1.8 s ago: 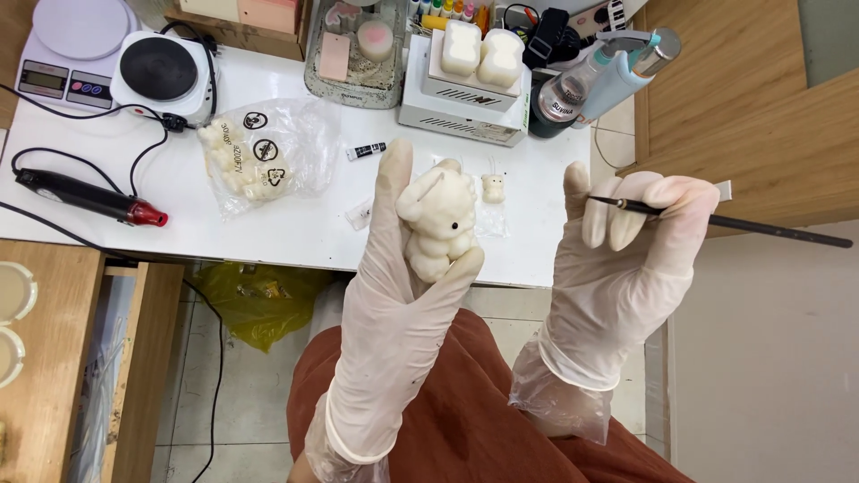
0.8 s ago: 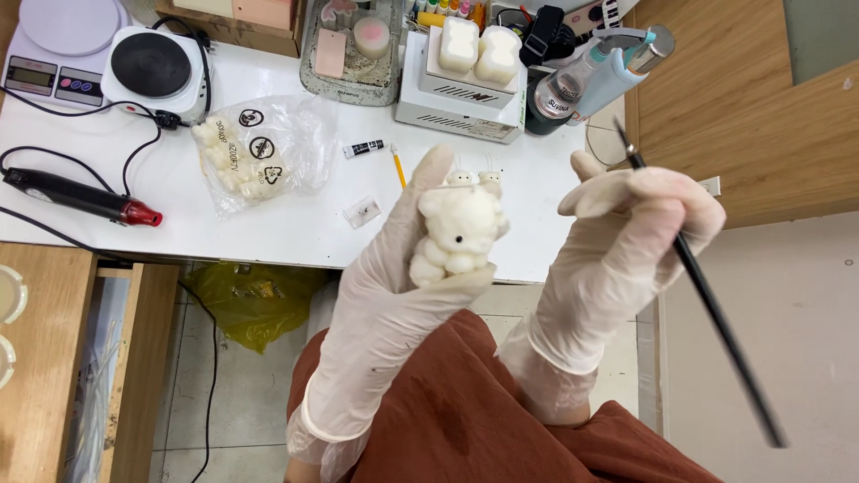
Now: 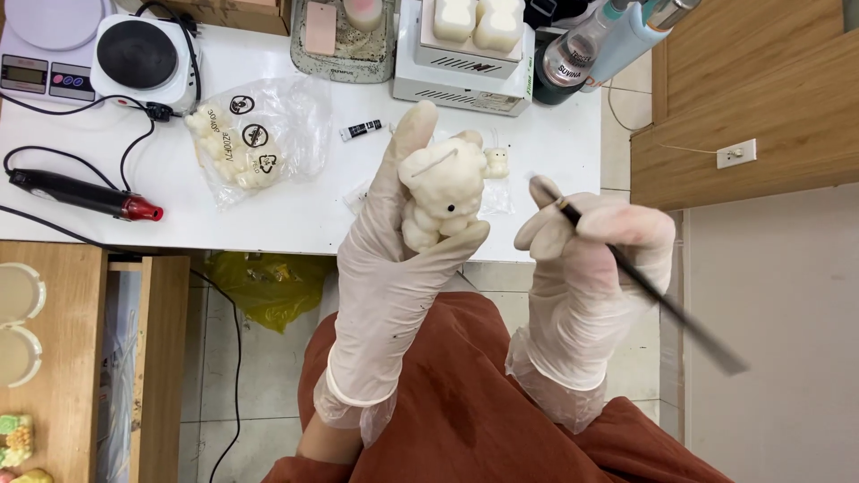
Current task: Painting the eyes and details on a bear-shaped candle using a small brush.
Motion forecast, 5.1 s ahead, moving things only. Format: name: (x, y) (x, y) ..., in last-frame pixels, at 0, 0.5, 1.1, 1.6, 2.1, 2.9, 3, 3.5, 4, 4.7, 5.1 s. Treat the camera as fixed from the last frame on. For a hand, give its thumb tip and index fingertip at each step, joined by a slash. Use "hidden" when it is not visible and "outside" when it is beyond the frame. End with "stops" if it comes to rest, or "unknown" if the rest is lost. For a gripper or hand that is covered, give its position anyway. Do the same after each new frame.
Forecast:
large white bear-shaped candle: (440, 195) (460, 229) (455, 241) stops
thin black paintbrush: (636, 275) (666, 263) (628, 267) (623, 256) (622, 258) (621, 260) (622, 259) (622, 261) (622, 263) (624, 263) (629, 257)
left hand: (492, 231)/(417, 113) (508, 278)/(432, 143) (497, 285)/(431, 169) (490, 276)/(433, 169) (492, 276)/(434, 169) (496, 275)/(443, 173) (492, 274)/(436, 172) (491, 278)/(435, 171) (492, 283)/(436, 169) (492, 282)/(441, 170) (495, 283)/(443, 170)
right hand: (583, 240)/(593, 230) (641, 257)/(616, 228) (592, 255)/(573, 231) (580, 247)/(561, 237) (575, 250)/(558, 234) (569, 251)/(559, 234) (571, 251)/(555, 237) (573, 253)/(547, 237) (573, 253)/(550, 239) (579, 252)/(555, 236) (596, 258)/(560, 235)

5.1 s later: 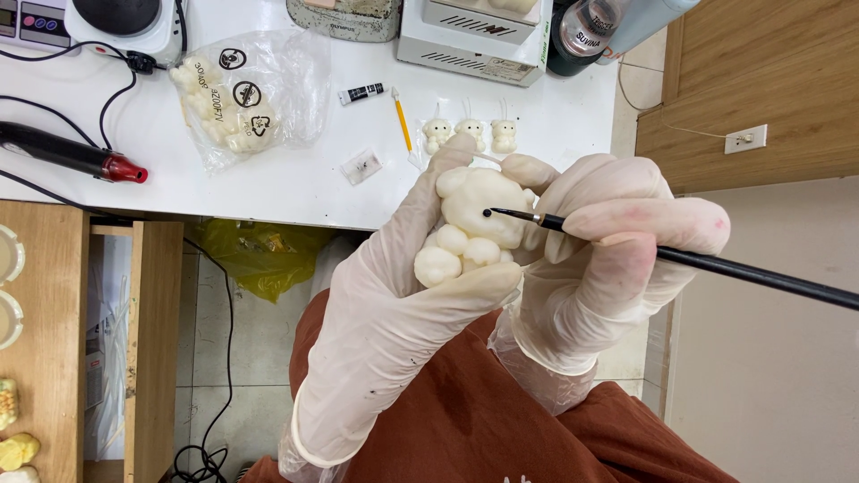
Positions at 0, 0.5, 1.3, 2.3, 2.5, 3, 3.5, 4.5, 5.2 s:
thin black paintbrush: (682, 258) (684, 264) (684, 262) (687, 261) (689, 260) (691, 259) (699, 253) (720, 237) (701, 230)
left hand: (515, 276)/(460, 145) (512, 274)/(460, 148) (513, 273)/(459, 149) (517, 274)/(464, 148) (518, 274)/(465, 147) (524, 278)/(472, 151) (522, 279)/(466, 146) (508, 305)/(465, 147) (508, 313)/(470, 145)
right hand: (646, 258)/(596, 227) (643, 263)/(601, 224) (635, 256)/(599, 225) (638, 254)/(602, 234) (641, 255)/(610, 228) (646, 253)/(602, 233) (659, 249)/(609, 223) (657, 228)/(608, 226) (643, 220)/(601, 219)

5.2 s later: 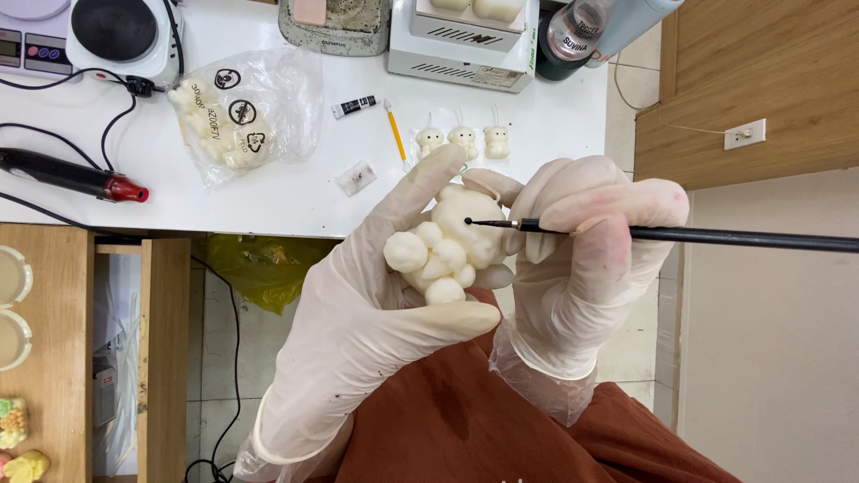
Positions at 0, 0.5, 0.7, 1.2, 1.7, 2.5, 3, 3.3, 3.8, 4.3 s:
large white bear-shaped candle: (450, 240) (451, 248) (451, 247) (458, 253) stops
thin black paintbrush: (668, 233) (665, 234) (662, 234) (664, 240) (674, 262) (655, 269) (656, 274) (656, 277) (661, 275) (662, 271)
left hand: (490, 320)/(449, 156) (485, 325)/(457, 165) (484, 324)/(457, 166) (491, 332)/(470, 174) (488, 325)/(468, 176) (491, 332)/(473, 178) stops
right hand: (611, 226)/(576, 225) (616, 231)/(581, 229) (613, 235)/(581, 229) (619, 242)/(578, 235) (644, 259)/(608, 231) (628, 276)/(596, 231) (624, 284)/(594, 238) (622, 282)/(593, 237) (636, 274)/(589, 246) (635, 272)/(601, 239)

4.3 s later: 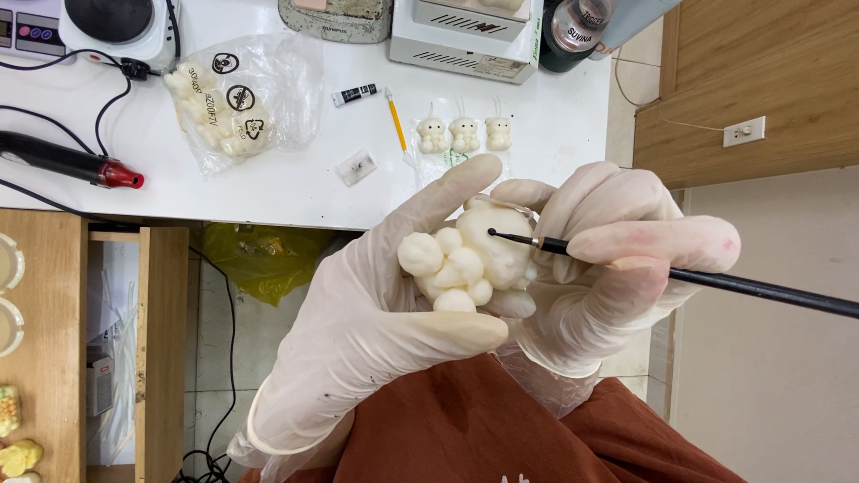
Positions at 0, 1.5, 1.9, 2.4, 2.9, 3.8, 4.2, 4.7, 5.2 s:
large white bear-shaped candle: (468, 254) (471, 254) (473, 257) (474, 256) (474, 257) (477, 257) (477, 258) (477, 267) (480, 289)
thin black paintbrush: (686, 275) (689, 266) (697, 254) (693, 257) (692, 256) (695, 254) (697, 251) (699, 237) (704, 247)
left hand: (498, 335)/(487, 175) (501, 337)/(488, 173) (503, 339)/(492, 181) (500, 333)/(491, 179) (504, 334)/(491, 178) (506, 335)/(494, 178) (505, 335)/(496, 178) (491, 348)/(501, 188) (459, 354)/(521, 221)
right hand: (658, 276)/(619, 239) (664, 268)/(614, 247) (680, 256)/(622, 235) (669, 265)/(610, 242) (661, 265)/(615, 248) (669, 260)/(617, 247) (662, 246)/(619, 245) (691, 239)/(616, 238) (706, 260)/(625, 248)

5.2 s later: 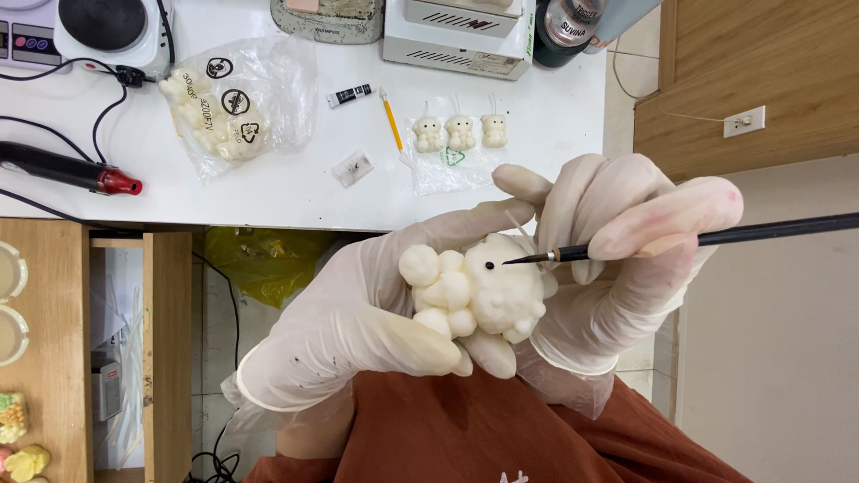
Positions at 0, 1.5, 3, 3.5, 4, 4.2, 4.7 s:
large white bear-shaped candle: (472, 287) (473, 285) (474, 284) (485, 283) (465, 214) (449, 194) (411, 146)
thin black paintbrush: (694, 240) (679, 245) (679, 238) (718, 213) (735, 183) (730, 182) (719, 166)
left hand: (452, 353)/(514, 217) (456, 350)/(516, 224) (540, 307)/(548, 235) (494, 367)/(525, 206) (490, 272)/(451, 112) (490, 250)/(445, 98) (437, 166)/(391, 62)
right hand: (696, 252)/(616, 243) (668, 258)/(603, 247) (664, 240)/(599, 246) (713, 222)/(635, 232) (738, 172)/(660, 181) (727, 168)/(654, 172) (716, 142)/(651, 148)

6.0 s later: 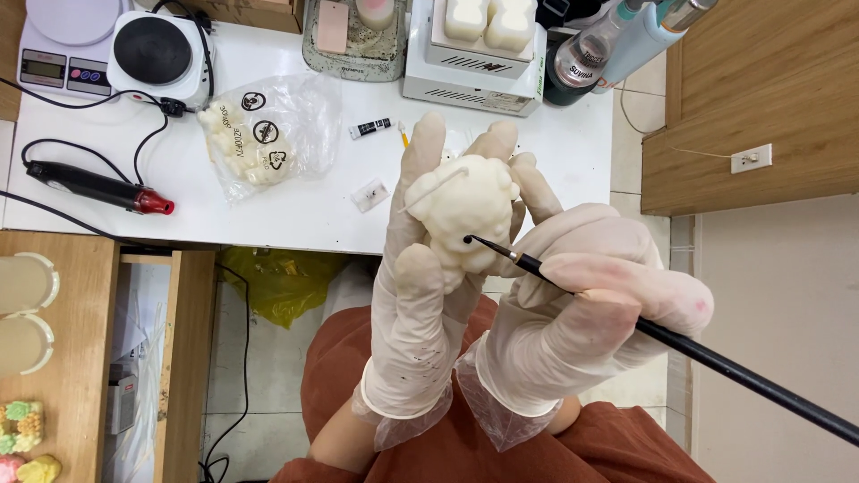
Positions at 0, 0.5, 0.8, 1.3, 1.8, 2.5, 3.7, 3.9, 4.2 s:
thin black paintbrush: (663, 335) (656, 330) (654, 330) (653, 329) (650, 330) (650, 329) (714, 281) (732, 277) (746, 283)
left hand: (446, 242)/(429, 120) (460, 241)/(429, 122) (462, 244)/(427, 119) (428, 249)/(431, 120) (408, 268)/(431, 122) (413, 262)/(432, 130) (442, 237)/(438, 120) (404, 234)/(451, 127) (380, 227)/(455, 124)
right hand: (622, 306)/(582, 271) (618, 299)/(570, 271) (605, 286)/(549, 272) (613, 299)/(563, 272) (603, 300)/(571, 271) (602, 304)/(561, 276) (699, 273)/(634, 262) (725, 259)/(652, 256) (734, 267)/(659, 260)

